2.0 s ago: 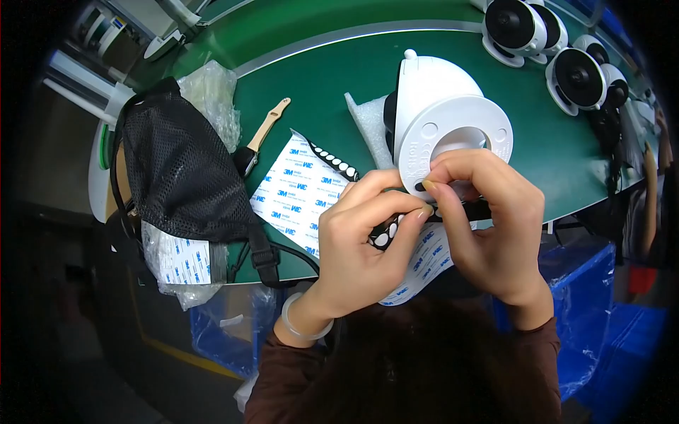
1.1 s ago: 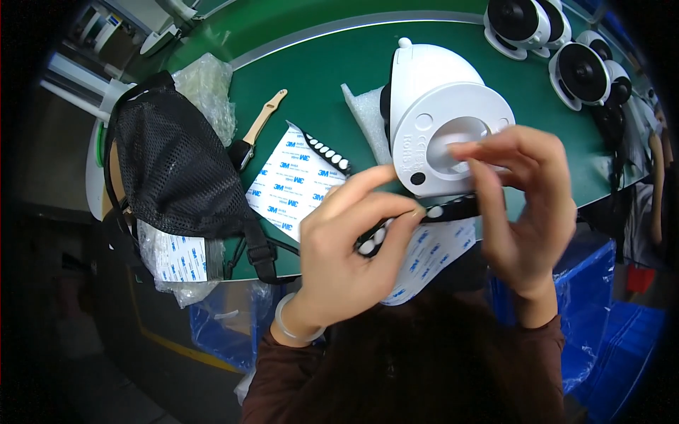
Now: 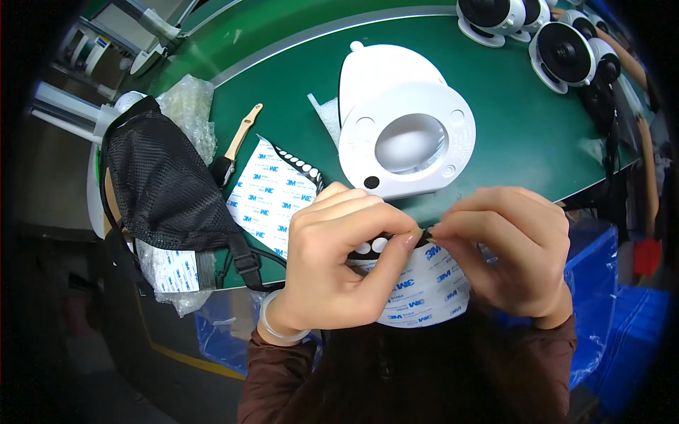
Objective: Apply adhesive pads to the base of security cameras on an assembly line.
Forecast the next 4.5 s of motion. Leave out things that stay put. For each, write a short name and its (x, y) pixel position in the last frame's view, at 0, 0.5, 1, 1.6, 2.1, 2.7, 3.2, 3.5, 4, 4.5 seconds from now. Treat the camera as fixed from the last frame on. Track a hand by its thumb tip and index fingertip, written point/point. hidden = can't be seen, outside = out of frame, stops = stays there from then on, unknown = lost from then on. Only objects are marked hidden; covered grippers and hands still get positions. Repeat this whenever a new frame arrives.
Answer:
white security camera with ring base: (401, 119) (401, 119) (404, 121) (405, 121) (400, 123) (400, 123) (400, 123) (400, 123) (389, 97) (389, 100)
mostly used 3M pad backing sheet: (419, 284) (392, 260) (400, 252) (397, 250) (404, 287) (414, 284) (407, 280) (407, 254) (406, 244) (406, 251)
round black adhesive pad: (428, 234) (441, 202) (451, 174) (448, 174) stops
round black adhesive pad: hidden hidden hidden hidden hidden (419, 238) (410, 230) (400, 201) (378, 144) (378, 141)
left hand: (400, 238)/(403, 237) (355, 223)/(359, 213) (376, 219)/(374, 209) (377, 219)/(378, 207) (369, 264)/(378, 238) (399, 233)/(400, 233) (394, 222)/(391, 223) (375, 209)/(374, 200) (388, 193)/(379, 188) (388, 193)/(379, 188)
right hand: (451, 242)/(453, 223) (494, 208)/(500, 197) (464, 174)/(469, 167) (458, 173)/(466, 171) (456, 245)/(448, 231) (440, 240)/(443, 229) (439, 234)/(442, 224) (463, 188)/(478, 168) (410, 140)/(409, 131) (410, 134)/(410, 130)

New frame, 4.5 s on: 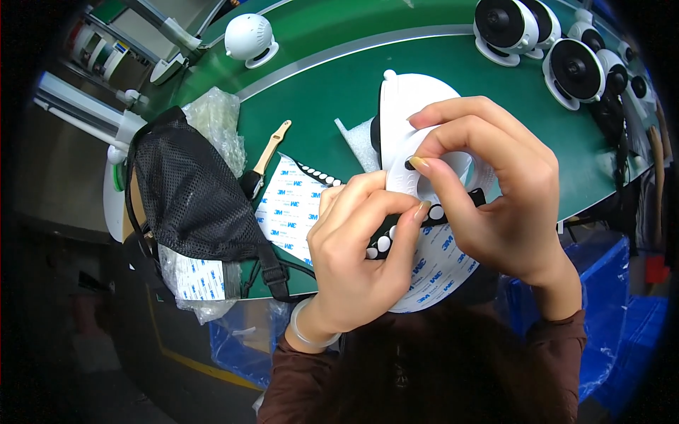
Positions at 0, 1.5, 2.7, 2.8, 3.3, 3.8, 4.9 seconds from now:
white security camera with ring base: (419, 125) (429, 143) (429, 143) (429, 143) (429, 143) (433, 139) (390, 74)
mostly used 3M pad backing sheet: (433, 265) (432, 291) (425, 292) (428, 290) (416, 264) (418, 256) (386, 282)
round black adhesive pad: hidden hidden (433, 244) (434, 240) (461, 199) (483, 158) hidden
left hand: (417, 212)/(409, 207) (421, 244)/(423, 239) (410, 244)/(416, 241) (409, 243)/(414, 240) (383, 230)/(391, 220) (390, 215)/(391, 203) (364, 244)/(365, 236)
right hand: (440, 158)/(441, 155) (467, 250)/(466, 233) (459, 243)/(453, 235) (458, 242)/(453, 235) (500, 207)/(505, 196) (492, 153)/(492, 147) (383, 67)/(385, 56)

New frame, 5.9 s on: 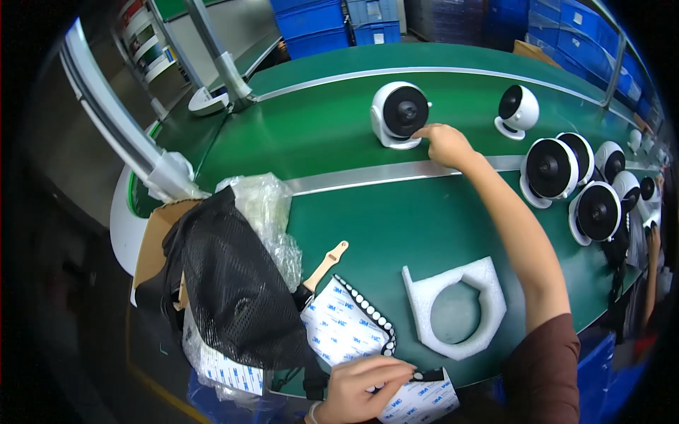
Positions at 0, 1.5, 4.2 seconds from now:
white security camera with ring base: (400, 114) (600, 165) (600, 165)
mostly used 3M pad backing sheet: (414, 397) (486, 399) hidden
left hand: (401, 374)/(406, 368) (487, 371)/(492, 369) outside
right hand: (433, 146)/(414, 138) (511, 366)/(521, 358) (539, 201)/(532, 179)

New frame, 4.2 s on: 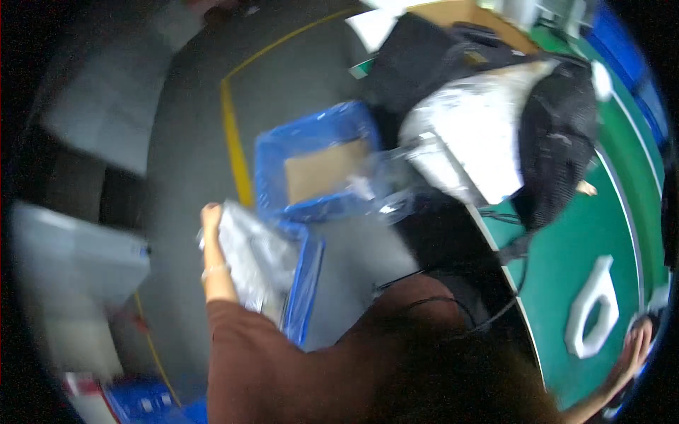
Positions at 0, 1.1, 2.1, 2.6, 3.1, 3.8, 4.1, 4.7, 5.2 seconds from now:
white security camera with ring base: (601, 81) (613, 116) (628, 302) (599, 325) (600, 328) (605, 341) (608, 341) stops
round black adhesive pad: hidden (638, 315) hidden hidden (629, 360) (604, 362) (605, 357) stops
left hand: (228, 202)/(225, 202) (618, 136)/(633, 90) (643, 293)/(652, 281) (622, 306)/(627, 285) (577, 353)/(585, 343) (572, 358)/(587, 350) (573, 360)/(588, 351) (573, 362)/(586, 352) (578, 292)/(601, 266)
right hand: (632, 342)/(641, 329) (612, 335)/(628, 319) unknown

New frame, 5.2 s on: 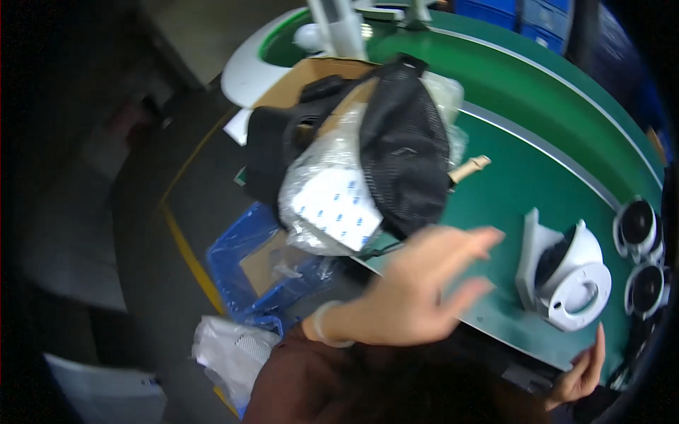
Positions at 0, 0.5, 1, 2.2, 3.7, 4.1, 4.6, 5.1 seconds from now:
full black adhesive pad sheet: (272, 143) (264, 152) (261, 70) (539, 411) (542, 345) (572, 348) (569, 400) (587, 383)
left hand: (463, 275)/(473, 239) (245, 129)/(236, 137) (231, 43)/(231, 34) (465, 338)/(497, 283) (514, 332)/(534, 312) (532, 382)/(560, 327) (541, 397)/(585, 376) (533, 377)/(549, 355)
right hand: (588, 350)/(601, 326) (616, 317)/(626, 300) (619, 321)/(629, 302) (575, 409)/(583, 401) (520, 345)/(547, 336) (568, 348)/(613, 331) unknown

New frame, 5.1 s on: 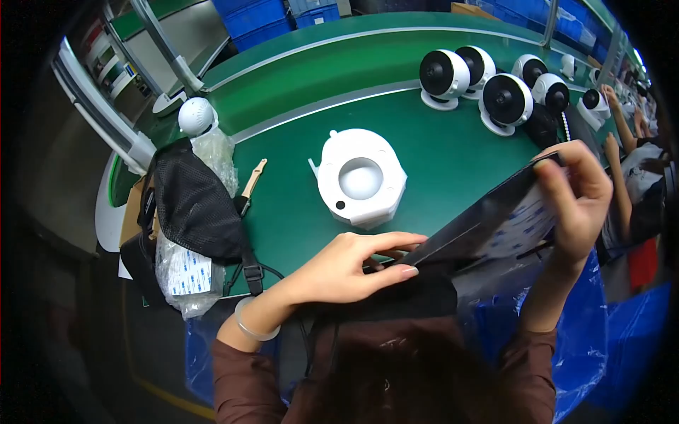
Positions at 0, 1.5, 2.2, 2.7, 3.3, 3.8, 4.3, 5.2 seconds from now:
full black adhesive pad sheet: (483, 225) (388, 294) (350, 269) (369, 272) (358, 263) (365, 262) (379, 260) (391, 250)
round black adhesive pad: hidden hidden hidden hidden (352, 253) (357, 251) (375, 232) (402, 203)
left hand: (415, 271)/(423, 240) (367, 285)/(366, 270) (352, 272)/(355, 261) (352, 271)/(362, 254) (344, 268)/(349, 247) (346, 261)/(355, 247) (363, 266)/(368, 256) (358, 246)/(361, 234)
right hand: (540, 165)/(542, 162) (395, 296)/(389, 282) (386, 268)/(362, 239) (384, 273)/(381, 259) (371, 261)/(365, 237) (377, 258)/(372, 235) (387, 257)/(388, 251) (410, 201)/(414, 194)

